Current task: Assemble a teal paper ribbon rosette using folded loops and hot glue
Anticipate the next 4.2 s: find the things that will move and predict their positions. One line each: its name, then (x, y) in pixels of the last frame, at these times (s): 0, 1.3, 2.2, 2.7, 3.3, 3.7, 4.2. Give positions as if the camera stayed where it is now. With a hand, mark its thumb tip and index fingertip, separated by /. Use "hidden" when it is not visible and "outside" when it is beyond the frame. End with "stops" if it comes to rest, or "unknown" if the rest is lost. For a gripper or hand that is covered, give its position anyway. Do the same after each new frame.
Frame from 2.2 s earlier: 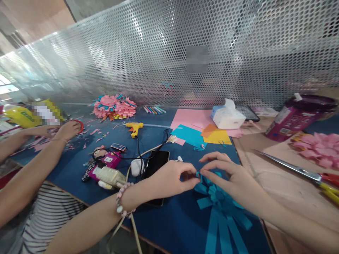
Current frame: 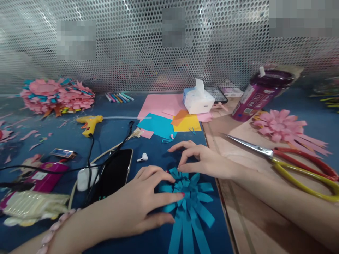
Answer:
teal paper ribbon rosette: (185, 194) (186, 206) (186, 206) (186, 206) (187, 201) (191, 202) (187, 204)
small teal paper loop: (175, 173) (159, 177) (163, 174) (164, 176) hidden hidden hidden
left hand: (169, 217)/(184, 198) (158, 184)/(176, 186) (168, 177)/(171, 188) (161, 170)/(170, 188) (182, 193)/(173, 185) (180, 188)/(177, 186) (179, 197)/(181, 197)
right hand: (178, 170)/(182, 172) (165, 164)/(167, 171) (166, 167)/(166, 171) (169, 164)/(172, 170) (184, 162)/(188, 165) (193, 167)/(195, 174) (197, 187)/(199, 196)

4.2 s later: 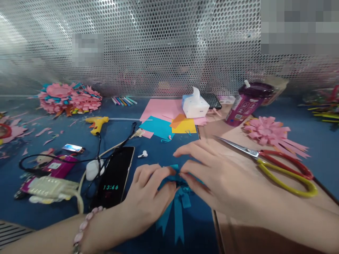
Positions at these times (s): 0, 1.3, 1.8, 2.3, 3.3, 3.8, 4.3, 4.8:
teal paper ribbon rosette: (177, 188) (175, 187) (174, 184) (173, 182) stops
left hand: (172, 185)/(173, 185) (172, 183)/(172, 183) (169, 182)/(174, 176) (166, 178)/(171, 177) (166, 173)/(171, 178) (167, 178)/(173, 184) (168, 175)/(174, 182) (167, 174)/(163, 150)
right hand: (184, 172)/(186, 181) (197, 194)/(201, 201) (192, 191)/(198, 200) (191, 193)/(196, 204) (195, 155)/(188, 151) (186, 175)/(173, 167) (184, 174)/(165, 149) (185, 172)/(171, 139)

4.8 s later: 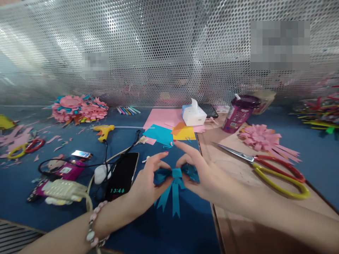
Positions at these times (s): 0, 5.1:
teal paper ribbon rosette: (176, 179) (175, 197)
right hand: (186, 173)/(174, 143) (212, 114)/(209, 100)

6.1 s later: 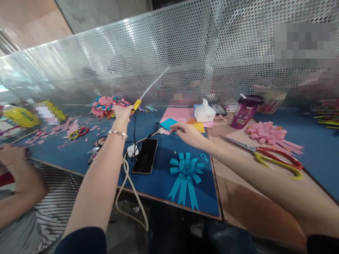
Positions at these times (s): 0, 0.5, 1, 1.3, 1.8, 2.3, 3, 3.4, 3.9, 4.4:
small teal paper loop: (204, 157) (204, 157) (204, 157) (204, 157) (186, 136) (182, 137) stops
yellow hot glue gun: (133, 107) (215, 108) (266, 133) (256, 134) (224, 146) (213, 153) (214, 153) stops
left hand: (137, 102)/(130, 101) (181, 122)/(183, 119) (204, 155)/(205, 153) (204, 155)/(203, 154) (185, 134)/(183, 133) (181, 134)/(178, 134) (181, 135)/(178, 134) (181, 135)/(178, 135) (182, 136)/(179, 136) (180, 134)/(177, 133)
right hand: (175, 129)/(170, 129) (201, 110)/(203, 109) (237, 139)/(237, 138) (232, 141)/(233, 143) (213, 152)/(207, 153) (205, 160)/(205, 167) (205, 161)/(208, 170) (204, 163)/(208, 172) (205, 162)/(209, 171) (208, 160)/(209, 168)

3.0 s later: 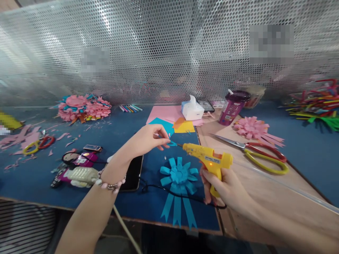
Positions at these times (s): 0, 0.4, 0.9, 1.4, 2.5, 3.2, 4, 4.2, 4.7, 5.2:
right hand: (200, 169)/(204, 179) (199, 171)/(203, 181) (199, 170)/(204, 180) (203, 169)/(204, 176) (203, 169)/(196, 166) (204, 169)/(196, 166) (203, 169)/(196, 168) stops

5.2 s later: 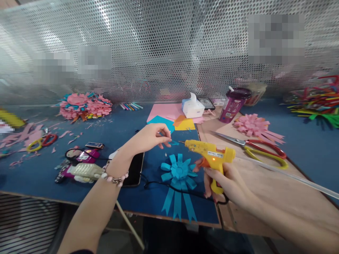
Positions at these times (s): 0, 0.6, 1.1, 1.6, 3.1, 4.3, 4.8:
teal paper ribbon rosette: (179, 173) (179, 173) (179, 173) (179, 173) (189, 178) stops
small teal paper loop: (174, 144) (163, 121) (133, 98) (137, 103) hidden hidden hidden
yellow hot glue gun: (212, 154) (205, 120) hidden hidden (138, 125) stops
left hand: (172, 139)/(170, 139) (162, 120)/(157, 119) (129, 101)/(126, 101) (133, 102)/(131, 104) (184, 164)/(184, 163) (182, 166)/(186, 165) (183, 166)/(186, 166)
right hand: (202, 165)/(196, 165) (198, 129)/(197, 138) unknown

